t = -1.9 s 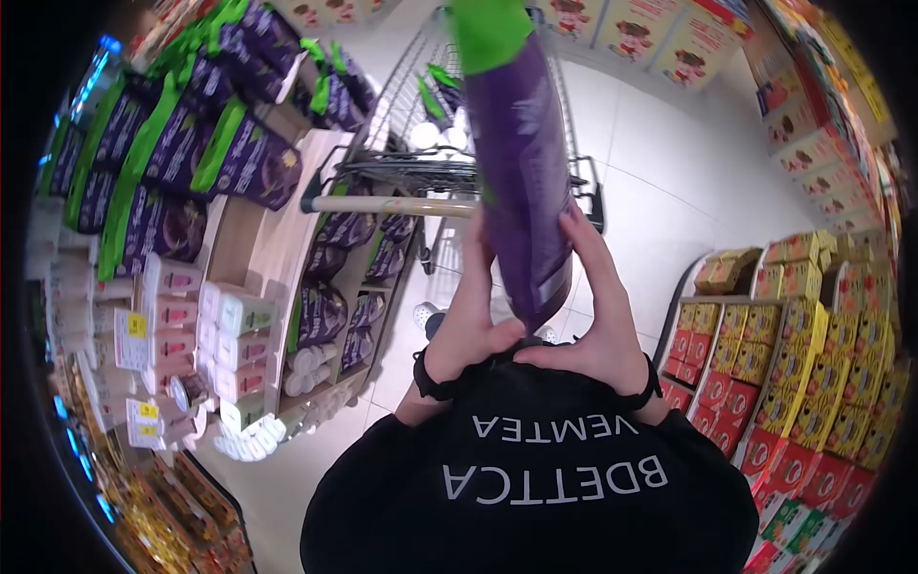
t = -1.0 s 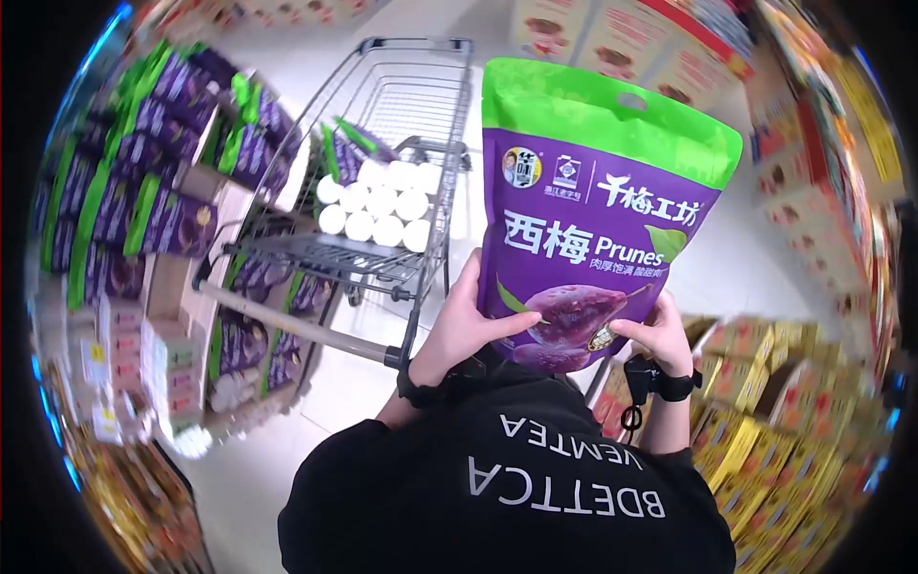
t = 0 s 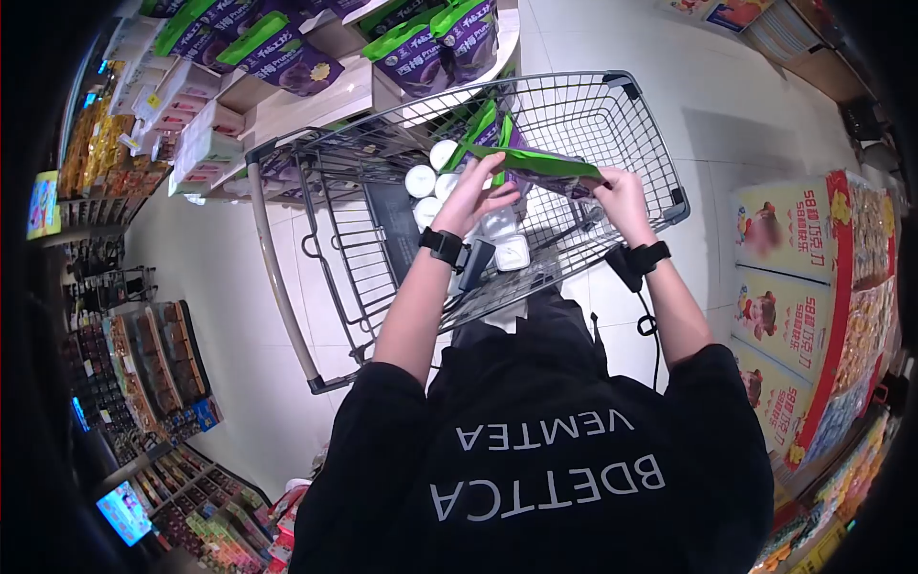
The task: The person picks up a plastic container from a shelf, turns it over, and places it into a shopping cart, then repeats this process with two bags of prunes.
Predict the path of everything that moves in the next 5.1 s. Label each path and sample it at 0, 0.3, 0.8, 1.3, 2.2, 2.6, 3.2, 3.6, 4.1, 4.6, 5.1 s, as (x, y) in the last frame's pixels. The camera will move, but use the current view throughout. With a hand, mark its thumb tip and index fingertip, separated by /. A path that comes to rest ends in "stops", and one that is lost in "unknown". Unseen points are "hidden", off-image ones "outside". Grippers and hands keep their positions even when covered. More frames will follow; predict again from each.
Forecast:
purple and green prune bag: (545, 171) (551, 161) (534, 174) (520, 190) stops
purple and green prune bag: hidden hidden hidden hidden (223, 13) (223, 13) (223, 13) (220, 15) (242, 2) (148, 34) (186, 79)
wire shopping cart: (466, 208) (466, 208) (466, 208) (466, 208) (427, 232) (444, 210) (435, 201) (470, 218) stops
left hand: (498, 156)/(500, 156) (541, 161)/(543, 151) (524, 182)/(523, 157) (436, 257)/(431, 231) (294, 369)/(297, 356) (262, 286)/(276, 275) (224, 205)/(231, 199) (202, 44)/(197, 35) (223, 28)/(225, 22) (140, 56)/(138, 50) (158, 97)/(166, 88)
right hand: (596, 186)/(587, 171) (576, 194)/(571, 180) (516, 220)/(522, 204) (490, 215)/(495, 200) (294, 387)/(296, 360) (284, 351)/(296, 342) (223, 271)/(230, 253) (182, 65)/(196, 38) (212, 29)/outside (155, 50)/(160, 7) (167, 135)/(192, 98)

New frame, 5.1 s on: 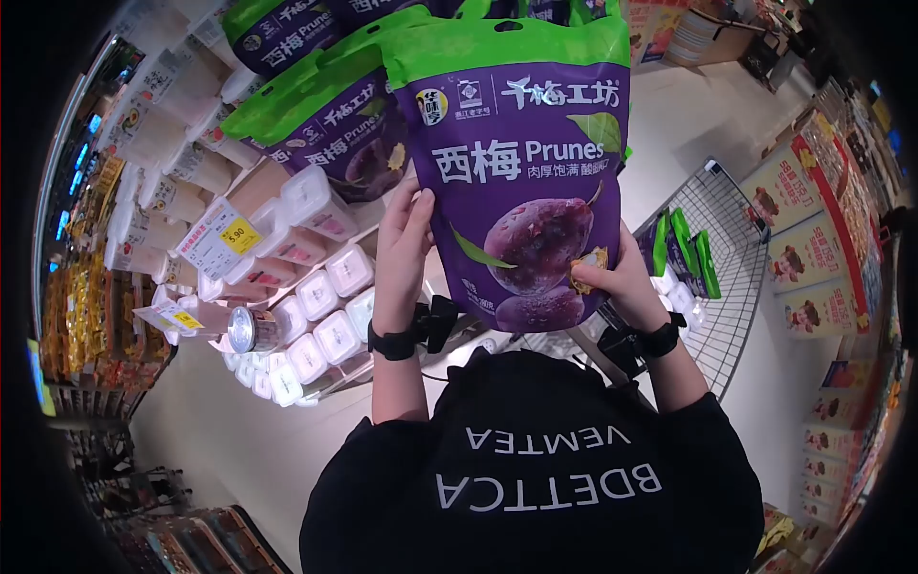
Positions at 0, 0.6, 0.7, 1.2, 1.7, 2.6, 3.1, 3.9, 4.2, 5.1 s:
purple and green prune bag: (519, 172) (566, 245) (564, 245) (566, 249) (617, 269) (528, 400) (482, 493) (658, 499) (754, 492) (838, 342)
left hand: (427, 194)/(436, 181) (509, 296)/(509, 268) (522, 327)/(517, 280) (534, 334)/(521, 285) (587, 362)/(571, 312) (544, 501)/(504, 406) (440, 529)/(467, 502) (590, 535)/(615, 504) (725, 525)/(728, 496) (835, 369)/(827, 344)
right hand: (575, 270)/(580, 208) (598, 328)/(610, 278) (596, 329)/(607, 281) (597, 330)/(607, 283) (643, 354)/(649, 302) (560, 489)/(589, 449) (519, 560)/(572, 498) (646, 563)/(701, 518) (730, 540)/(759, 526) (831, 378)/(834, 355)

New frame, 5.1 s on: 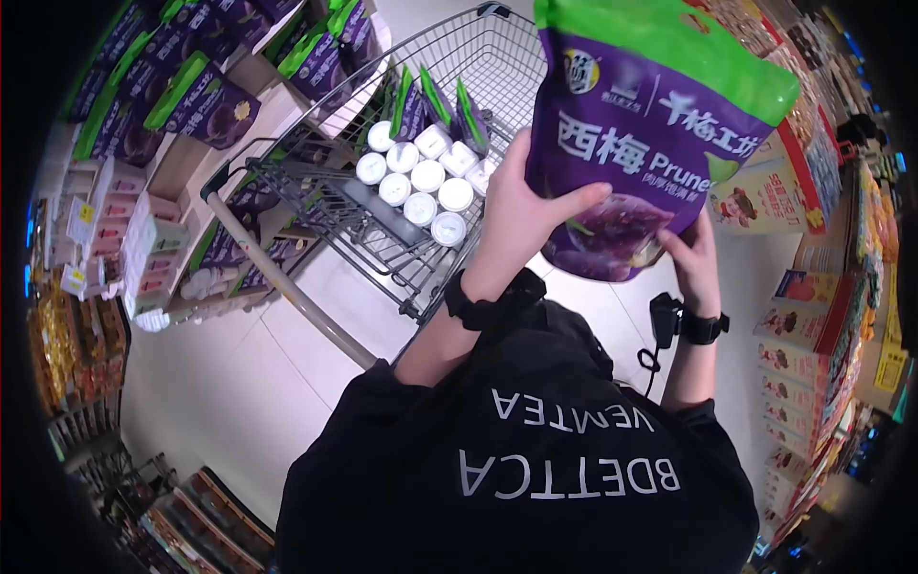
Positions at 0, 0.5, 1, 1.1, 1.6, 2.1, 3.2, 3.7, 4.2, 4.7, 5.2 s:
purple and green prune bag: (638, 143) (522, 30) (508, 105) (509, 109) (501, 122) stops
purple and green prune bag: (205, 103) (205, 103) (205, 103) (205, 103) (205, 103) (205, 103) (205, 103) (205, 103) (205, 103) (202, 108) (147, 138)
left hand: (605, 192)/(566, 137) (520, 70)/(483, 53) (508, 133)/(487, 106) (509, 138)/(488, 112) (502, 142)/(494, 138) (485, 214)/(467, 207) (302, 456)/(304, 451) (182, 351)/(186, 348) (171, 173)/(165, 163) (199, 125)/(200, 122) (133, 159)/(145, 146)
right hand: (658, 232)/(668, 189) (536, 30)/(528, 27) (505, 96)/(504, 98) (503, 101)/(500, 103) (502, 116)/(492, 112) (511, 80)/(497, 70) (233, 401)/(232, 395) (171, 303)/(173, 300) (152, 218)/(152, 214) (161, 174)/(158, 164) (153, 178)/(170, 139)

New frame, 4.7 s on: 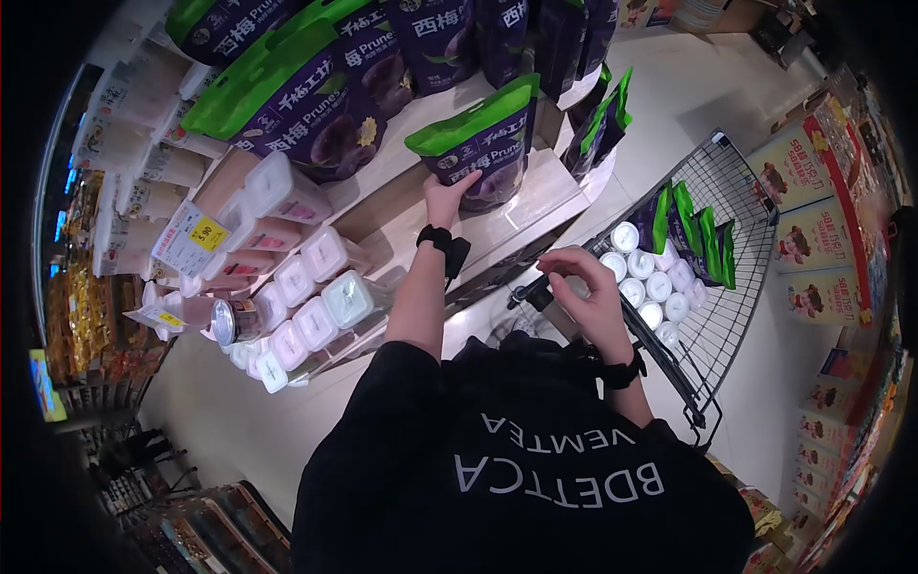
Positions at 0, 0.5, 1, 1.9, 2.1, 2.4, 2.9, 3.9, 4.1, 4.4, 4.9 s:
purple and green prune bag: (480, 148) (469, 181) (462, 192) (416, 187) (424, 197) (423, 197) (428, 193) (671, 207) (734, 237) (695, 278) (681, 271)
left hand: (479, 173)/(464, 164) (424, 205)/(417, 180) (443, 286)/(413, 208) (376, 249)/(405, 216) (370, 260)/(395, 226) (368, 267)/(393, 230) (367, 267)/(399, 227) (563, 309)/(636, 208) (673, 323)/(706, 289) (655, 321)/(672, 306) (663, 347)/(675, 332)
right hand: (551, 281)/(544, 260) (515, 275)/(531, 213) (504, 286)/(518, 234) (464, 293)/(474, 228) (461, 300)/(515, 205) (460, 306)/(517, 210) (457, 311)/(524, 218) (600, 276)/(683, 242) (732, 278)/(739, 267) (695, 300)/(695, 291) (697, 299)/(703, 292)

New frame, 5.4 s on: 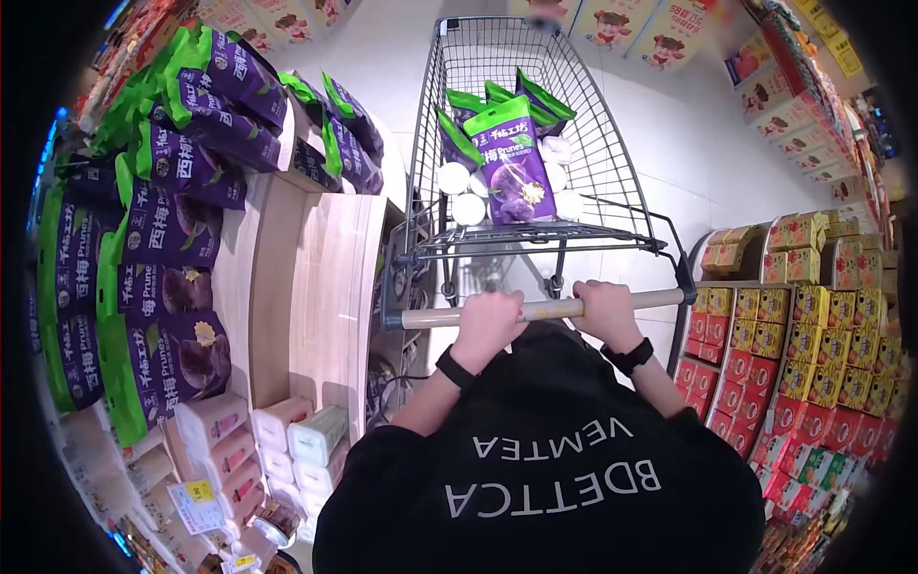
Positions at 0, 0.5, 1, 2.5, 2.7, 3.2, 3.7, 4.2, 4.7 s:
purple and green prune bag: (353, 155) (353, 155) (353, 155) (353, 155) (353, 155) (353, 155) (350, 111) (348, 92) (353, 114)
wire shopping cart: (516, 172) (527, 124) (528, 48) outside outside (386, 10) (364, 22) stops
left hand: (523, 320)/(515, 307) (545, 288)/(534, 283) (568, 159)/(555, 157) outside/(462, 1) outside outside (357, 114)/(343, 130) (318, 105)/(316, 115) (316, 126)/(321, 136)
right hand: (570, 314)/(575, 296) (596, 279)/(603, 272) (608, 143)/(613, 140) outside outside outside (391, 29)/(386, 29) (368, 77)/(338, 72) (369, 77)/(344, 92)

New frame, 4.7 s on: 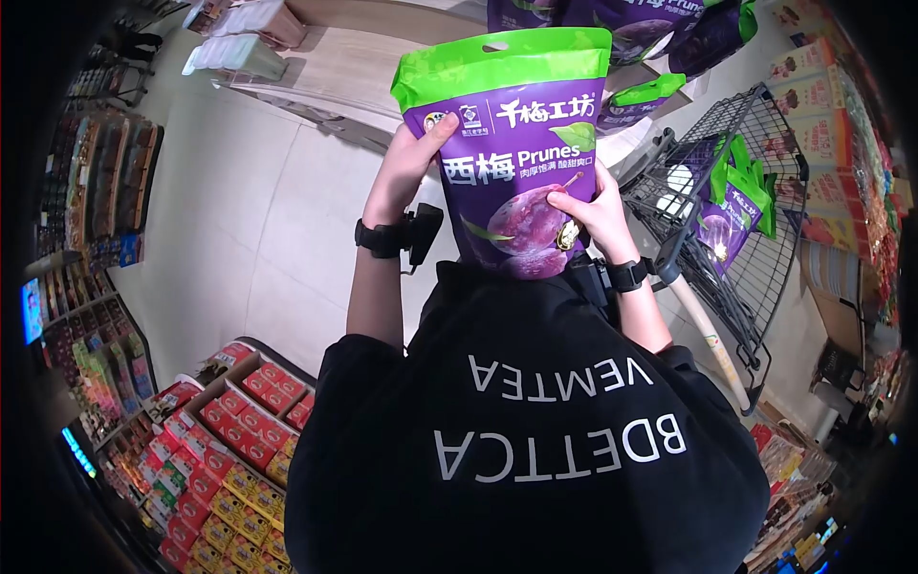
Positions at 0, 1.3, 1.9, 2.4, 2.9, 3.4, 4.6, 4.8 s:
purple and green prune bag: (514, 155) (536, 121) (421, 122) (476, 120) (480, 123) (488, 132) (550, 130) (601, 135)
left hand: (451, 114)/(464, 112) (489, 202)/(450, 136) (375, 201)/(429, 159) (375, 213)/(436, 159) (384, 222)/(442, 177) (386, 226)/(444, 184) (530, 287)/(494, 152) (519, 257)/(504, 162)
right hand: (549, 198)/(562, 150) (561, 224)/(576, 173) (531, 251)/(563, 165) (540, 275)/(622, 157) (543, 288)/(624, 172) (545, 290)/(623, 177) (524, 311)/(591, 179) (591, 235)/(630, 175)

